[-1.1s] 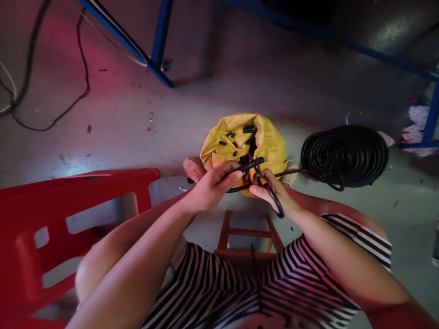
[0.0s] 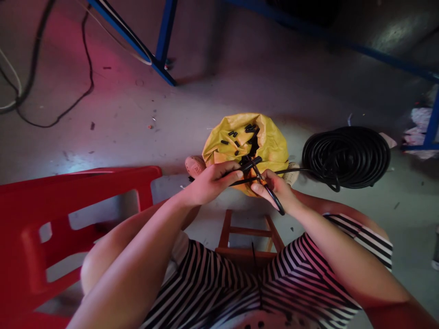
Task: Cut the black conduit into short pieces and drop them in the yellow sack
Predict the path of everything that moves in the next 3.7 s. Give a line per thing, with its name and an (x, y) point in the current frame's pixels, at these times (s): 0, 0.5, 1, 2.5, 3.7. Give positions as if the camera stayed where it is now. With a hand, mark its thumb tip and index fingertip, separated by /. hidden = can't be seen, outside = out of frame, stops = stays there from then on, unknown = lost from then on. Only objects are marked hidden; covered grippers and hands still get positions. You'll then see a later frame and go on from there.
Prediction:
black-handled scissors with orange collars: (263, 182) (260, 182) (260, 187) (257, 191) (255, 184)
black corrugated conduit: (246, 166) (240, 166) (244, 177) (242, 181) (238, 177)
left hand: (244, 173)/(237, 182) (246, 170)/(243, 175) (250, 180)/(247, 185) (248, 185)/(242, 191) (246, 178)/(239, 185)
right hand: (249, 187)/(263, 185) (248, 190)/(264, 188) (247, 194)/(258, 188) (244, 199)/(255, 191) (244, 195)/(262, 189)

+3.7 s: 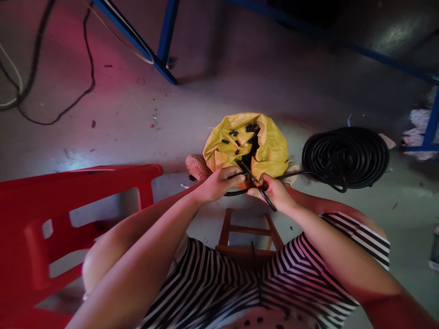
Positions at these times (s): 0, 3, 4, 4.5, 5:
black-handled scissors with orange collars: (256, 183) (276, 172) (266, 183) (266, 189) (261, 187)
black corrugated conduit: (239, 175) (254, 155) (248, 160) (253, 173) (243, 175)
left hand: (247, 176)/(239, 183) (249, 163)/(246, 165) (249, 166)/(249, 163) (254, 178)/(257, 181) (251, 179)/(249, 183)
right hand: (245, 193)/(262, 188) (262, 178)/(273, 178) (250, 188)/(266, 186) (249, 194)/(262, 185) (247, 194)/(263, 188)

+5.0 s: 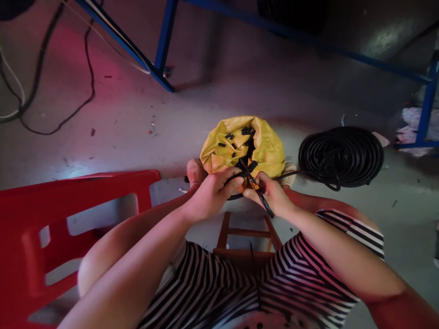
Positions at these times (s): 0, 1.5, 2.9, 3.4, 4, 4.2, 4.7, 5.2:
black-handled scissors with orange collars: (256, 186) (280, 167) (262, 180) stops
black corrugated conduit: (237, 175) (255, 180) (244, 164) (245, 163) (245, 162) (245, 162) (245, 162) (247, 170)
left hand: (244, 178)/(243, 183) (256, 187)/(249, 195) (243, 169)/(234, 184) (243, 169)/(234, 183) (243, 167)/(234, 181) (244, 168)/(236, 182) (243, 166)/(235, 181) (247, 173)/(233, 186)
right hand: (242, 194)/(258, 188) (260, 171)/(270, 169) (246, 187)/(260, 182) (247, 187)/(261, 181) (246, 188)/(261, 181) (246, 187)/(260, 180) (247, 188)/(261, 181) (246, 192)/(257, 181)

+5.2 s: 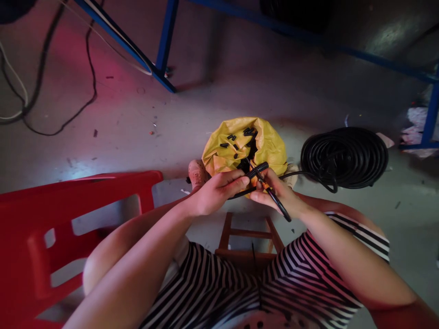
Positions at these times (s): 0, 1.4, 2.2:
black-handled scissors with orange collars: (265, 186) (261, 193) (256, 191)
black corrugated conduit: (250, 175) (245, 183) (238, 181)
left hand: (250, 177)/(236, 191) (252, 186)/(246, 193) (243, 182)/(239, 185)
right hand: (249, 197)/(260, 185) (246, 200)/(254, 188) (244, 199)/(262, 196)

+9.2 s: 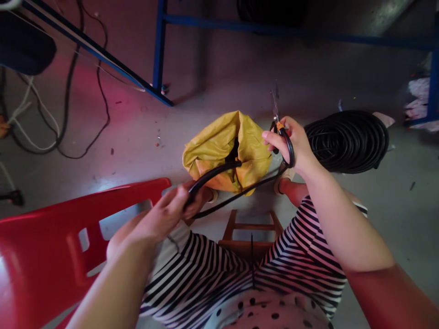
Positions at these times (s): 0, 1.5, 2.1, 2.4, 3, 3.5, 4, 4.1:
black-handled scissors with orange collars: (279, 128) (248, 163) (238, 183) (239, 181) (240, 177) stops
black corrugated conduit: hidden (213, 158) (219, 160) (222, 161) (226, 161) (228, 161) (230, 169) (230, 169)
right hand: (255, 133)/(276, 134) (233, 164)/(244, 170) (223, 190)/(241, 187) (224, 187)/(240, 183) (224, 182)/(239, 181) (226, 183)/(241, 180) (226, 188)/(238, 177) (226, 188)/(238, 177)

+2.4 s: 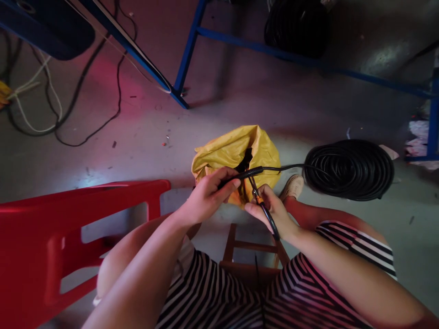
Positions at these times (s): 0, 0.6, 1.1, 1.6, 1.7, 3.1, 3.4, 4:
black-handled scissors with orange collars: (259, 200) (261, 196) (261, 197) (261, 197) (261, 197) (248, 199) (248, 199) (255, 181)
black corrugated conduit: (241, 175) (244, 176) (246, 176) (247, 184) (247, 185) (232, 185) (232, 186) (236, 195)
left hand: (240, 180)/(239, 183) (246, 180)/(248, 177) (244, 181)/(249, 177) (249, 190)/(251, 192) (249, 190)/(251, 194) (233, 189)/(232, 196) (234, 190)/(233, 196) (243, 203)/(243, 187)
right hand: (244, 205)/(258, 203) (246, 200)/(259, 200) (246, 201)/(260, 199) (245, 206)/(256, 195) (245, 206)/(256, 195) (234, 208)/(252, 203) (235, 208)/(253, 204) (236, 192)/(250, 181)

